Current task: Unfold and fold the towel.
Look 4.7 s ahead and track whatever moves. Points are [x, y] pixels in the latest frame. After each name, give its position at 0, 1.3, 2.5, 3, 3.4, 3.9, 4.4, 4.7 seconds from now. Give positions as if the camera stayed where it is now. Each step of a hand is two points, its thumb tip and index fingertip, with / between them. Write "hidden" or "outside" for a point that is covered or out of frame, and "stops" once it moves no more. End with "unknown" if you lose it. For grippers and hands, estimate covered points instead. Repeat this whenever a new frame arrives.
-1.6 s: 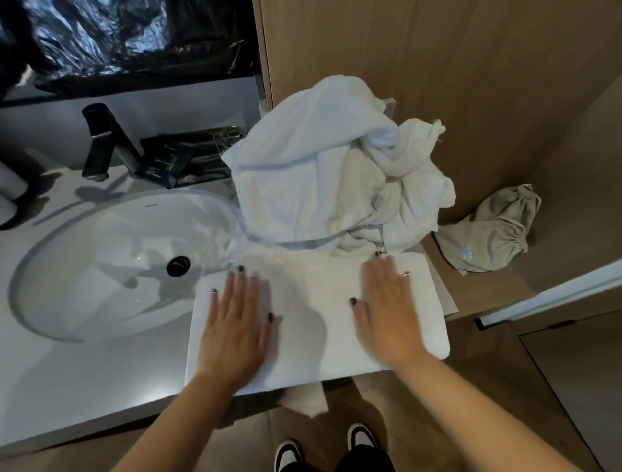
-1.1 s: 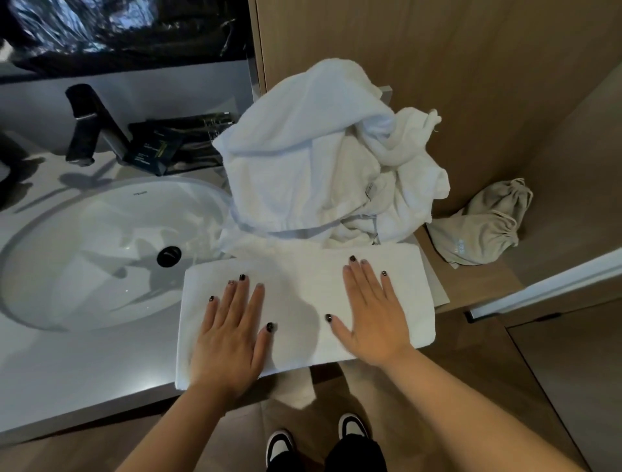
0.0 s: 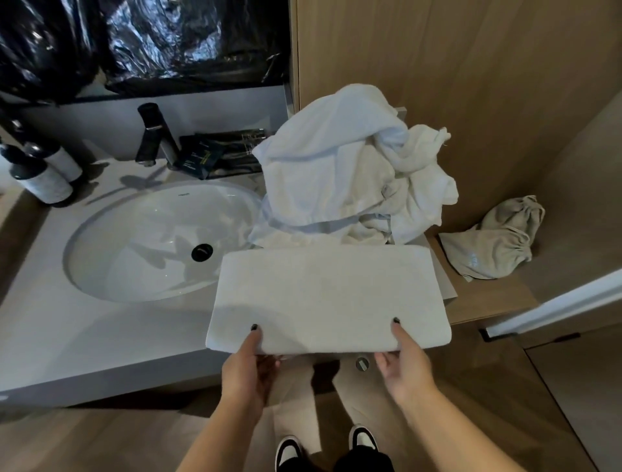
white hand towel: [328, 299] [337, 279] [318, 296] [318, 296] [321, 296] [319, 299] [318, 301] [313, 321]
left hand: [264, 330]/[261, 339] [235, 279]/[238, 287] [289, 292]/[282, 270] [307, 302]/[281, 267] [293, 300]/[264, 268] [282, 301]/[254, 274] [273, 320]/[248, 291] [271, 337]/[260, 314]
right hand: [386, 327]/[390, 323] [436, 281]/[440, 278] [356, 294]/[338, 268] [330, 292]/[327, 264] [366, 285]/[376, 258] [372, 281]/[380, 262] [346, 314]/[343, 313] [337, 311]/[338, 304]

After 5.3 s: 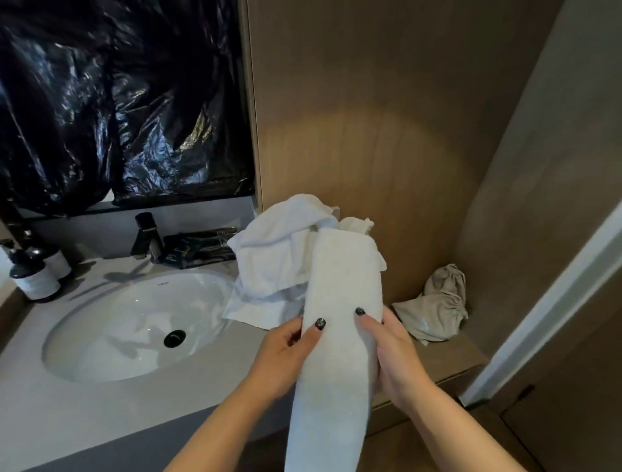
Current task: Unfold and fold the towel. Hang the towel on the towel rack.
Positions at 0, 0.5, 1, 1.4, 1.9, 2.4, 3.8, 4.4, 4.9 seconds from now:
white hand towel: [338, 355] outside outside outside outside outside outside outside outside
left hand: [324, 324]/[327, 342] [542, 235]/[539, 244] outside outside outside outside outside outside outside
right hand: [353, 315]/[349, 300] [599, 303]/[557, 279] outside outside outside outside outside outside outside

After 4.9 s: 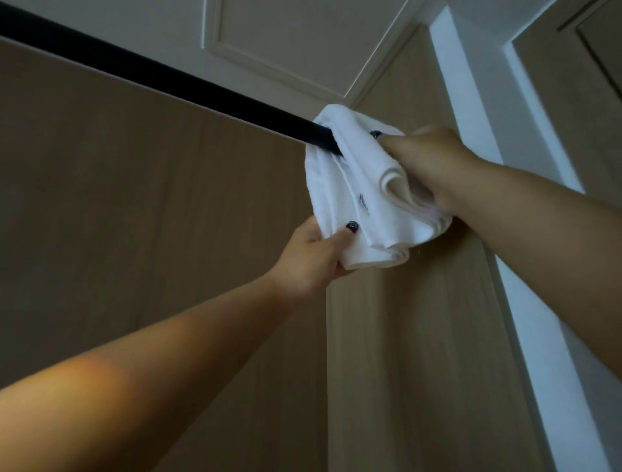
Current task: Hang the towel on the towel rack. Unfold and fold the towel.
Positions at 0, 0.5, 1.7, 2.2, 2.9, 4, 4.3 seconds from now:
white hand towel: [360, 185] [370, 180] [371, 181] [403, 177] [465, 52] hidden hidden
left hand: [352, 227]/[359, 216] [353, 217]/[371, 210] [338, 168]/[313, 191] [345, 212]/[315, 243] unknown
right hand: [365, 135]/[379, 149] [367, 166]/[371, 184] [371, 154]/[361, 178] [408, 223]/[398, 252] unknown

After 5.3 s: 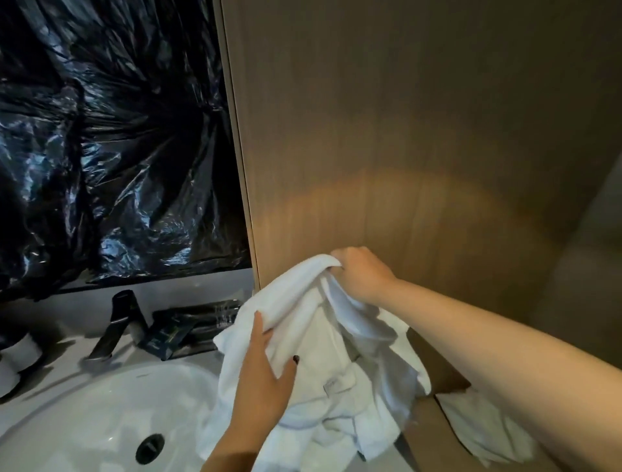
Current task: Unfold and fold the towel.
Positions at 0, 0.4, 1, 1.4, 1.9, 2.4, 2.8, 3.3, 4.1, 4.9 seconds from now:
white hand towel with label: [316, 316] [342, 288] outside hidden hidden hidden hidden hidden hidden hidden
left hand: [292, 358]/[257, 310] [300, 354]/[268, 322] [438, 461]/[487, 453] outside outside outside outside outside unknown
right hand: [333, 262]/[332, 275] [383, 186]/[376, 203] [609, 262]/[592, 274] outside outside outside outside unknown

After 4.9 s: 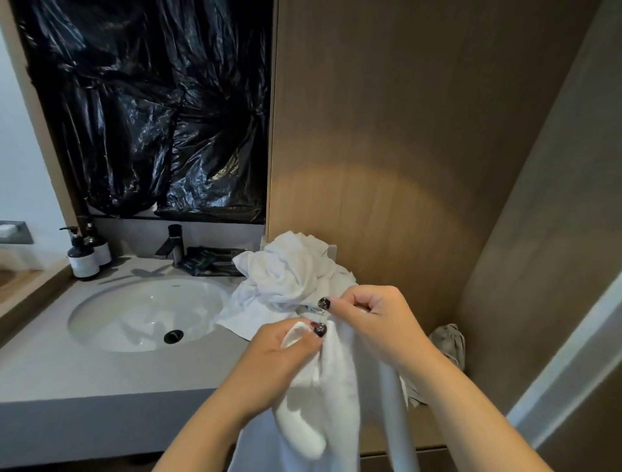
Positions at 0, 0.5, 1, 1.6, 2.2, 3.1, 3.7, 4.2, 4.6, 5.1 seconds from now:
white hand towel with label: [321, 404] [317, 401] [311, 407] [308, 398] [323, 422] [311, 386] [319, 411] [335, 422] [340, 422] [299, 396]
left hand: [324, 331]/[331, 344] [300, 319]/[296, 338] [298, 360]/[302, 308] [284, 313]/[279, 328] [311, 356]/[324, 342] [271, 316]/[279, 312] [297, 318]/[301, 302] [333, 335]/[338, 318] [328, 334]/[340, 323] [301, 309]/[307, 294]
right hand: [324, 299]/[344, 327] [324, 307]/[339, 335] [310, 326]/[322, 347] [328, 324]/[334, 334] [315, 336]/[313, 342] [366, 333]/[351, 319] [343, 332]/[349, 336] [341, 336]/[341, 337] [348, 323]/[351, 330] [324, 337]/[323, 330]

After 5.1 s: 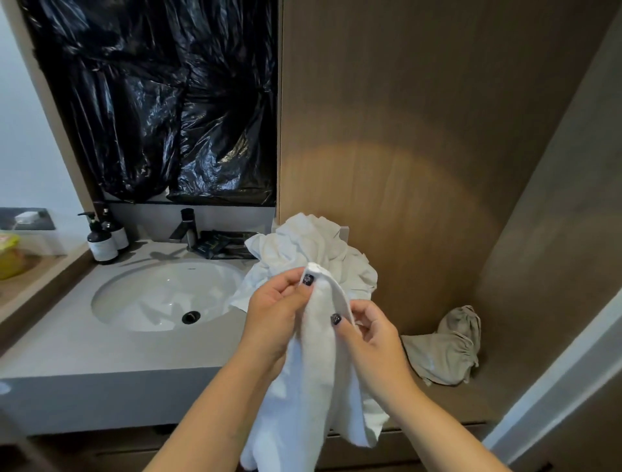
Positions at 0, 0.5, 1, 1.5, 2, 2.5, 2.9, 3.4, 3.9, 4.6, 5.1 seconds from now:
white hand towel with label: [311, 375] [301, 345] [325, 341] [332, 342] [326, 345] [342, 341] [329, 334] [297, 290] [293, 278] [286, 284] [296, 297]
left hand: [311, 290]/[317, 275] [251, 250]/[260, 234] [241, 281]/[246, 253] [254, 271]/[260, 263] [232, 261]/[236, 254] [238, 268]/[242, 258] [222, 272]/[223, 267] [221, 227]/[219, 227] [286, 247]/[282, 231] [245, 278]/[234, 270] [223, 332]/[228, 327]
right hand: [335, 318]/[334, 311] [385, 346]/[380, 348] [411, 300]/[423, 301] [420, 282]/[440, 304] [417, 276]/[425, 286] [450, 282]/[445, 288] [421, 270]/[414, 273] [357, 227]/[356, 221] [299, 237]/[302, 223] [299, 247]/[317, 235] [229, 343]/[230, 336]

